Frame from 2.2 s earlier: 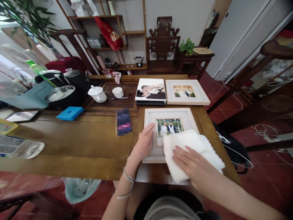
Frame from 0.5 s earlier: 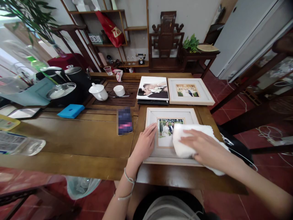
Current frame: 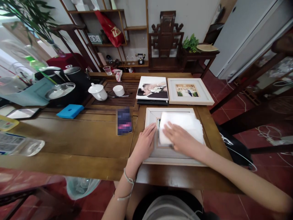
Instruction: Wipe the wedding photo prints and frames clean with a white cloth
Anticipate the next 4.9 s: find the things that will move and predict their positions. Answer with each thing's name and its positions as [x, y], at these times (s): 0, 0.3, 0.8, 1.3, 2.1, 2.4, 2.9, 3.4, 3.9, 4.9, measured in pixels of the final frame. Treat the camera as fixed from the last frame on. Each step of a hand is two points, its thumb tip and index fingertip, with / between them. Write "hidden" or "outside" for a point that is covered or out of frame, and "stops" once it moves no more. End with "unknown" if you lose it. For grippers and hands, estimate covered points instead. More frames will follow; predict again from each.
white cloth: [181, 128] [207, 145] [198, 118] [197, 136] [193, 140] [189, 114] [199, 150] [177, 138] [202, 153] [204, 124]
right hand: [175, 142]/[161, 132] [205, 157]/[182, 148] [195, 131]/[182, 122] [197, 145]/[180, 133] [203, 154]/[178, 142] [185, 124]/[175, 113] [207, 162]/[180, 153] [166, 147]/[158, 136] [197, 169]/[177, 156] [206, 136]/[189, 124]

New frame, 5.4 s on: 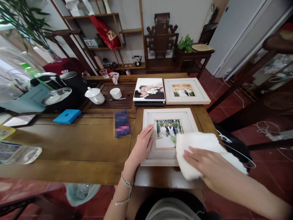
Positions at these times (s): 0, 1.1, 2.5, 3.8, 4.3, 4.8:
white cloth: [205, 153] [187, 122] [160, 113] [175, 147] [202, 131] [180, 138]
right hand: [208, 170]/[182, 157] [190, 132]/[177, 122] [158, 121]/[149, 118] [161, 158]/[154, 146] [197, 138]/[182, 135] [179, 153]/[161, 141]

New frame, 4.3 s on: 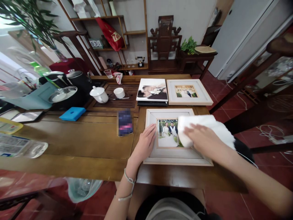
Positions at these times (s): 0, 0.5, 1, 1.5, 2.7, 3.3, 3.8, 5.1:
white cloth: [204, 131] [182, 137] [202, 113] [202, 154] [197, 157] [186, 117] [205, 156] [177, 148]
right hand: [198, 138]/[183, 134] [180, 152]/[163, 140] [202, 122]/[188, 113] [202, 170]/[178, 155] [195, 171]/[176, 152] [179, 122]/[171, 112] [204, 167]/[182, 154] [165, 166]/[156, 151]

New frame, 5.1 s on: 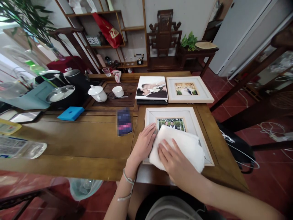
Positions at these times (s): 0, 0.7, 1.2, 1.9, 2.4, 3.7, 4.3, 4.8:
white cloth: [178, 148] [196, 116] [197, 144] [188, 119] [190, 130] [178, 132] [195, 151] [169, 109]
right hand: [166, 165]/[156, 150] [201, 126]/[187, 116] [200, 161]/[178, 148] [184, 128]/[172, 120] [188, 143]/[172, 132] [168, 140]/[161, 132] [196, 165]/[174, 155] [171, 119]/[157, 112]

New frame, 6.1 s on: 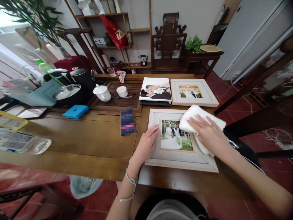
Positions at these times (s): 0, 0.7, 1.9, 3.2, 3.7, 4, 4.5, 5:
white cloth: [202, 124] [200, 155] [205, 135] [192, 115] [206, 160] [196, 115] [190, 152] [192, 120]
right hand: [201, 131]/[187, 121] [204, 172]/[181, 155] [206, 143]/[189, 132] [185, 122]/[177, 114] [211, 171]/[184, 160] [194, 121]/[185, 113] [192, 167]/[170, 160] [184, 125]/[175, 117]

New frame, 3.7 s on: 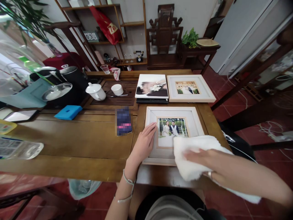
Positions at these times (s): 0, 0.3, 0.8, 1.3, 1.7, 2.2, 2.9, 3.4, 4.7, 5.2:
white cloth: [204, 157] [194, 112] [188, 149] [190, 117] [182, 151] [177, 148] [195, 118] [164, 111] [194, 110] [188, 146]
right hand: [209, 167]/[182, 158] [192, 118]/[183, 110] [190, 164]/[168, 158] [182, 122]/[173, 114] [177, 165]/[163, 160] [161, 160]/[157, 151] [201, 119]/[190, 112] [162, 119]/[152, 118] [187, 115]/[181, 106] [193, 162]/[167, 151]

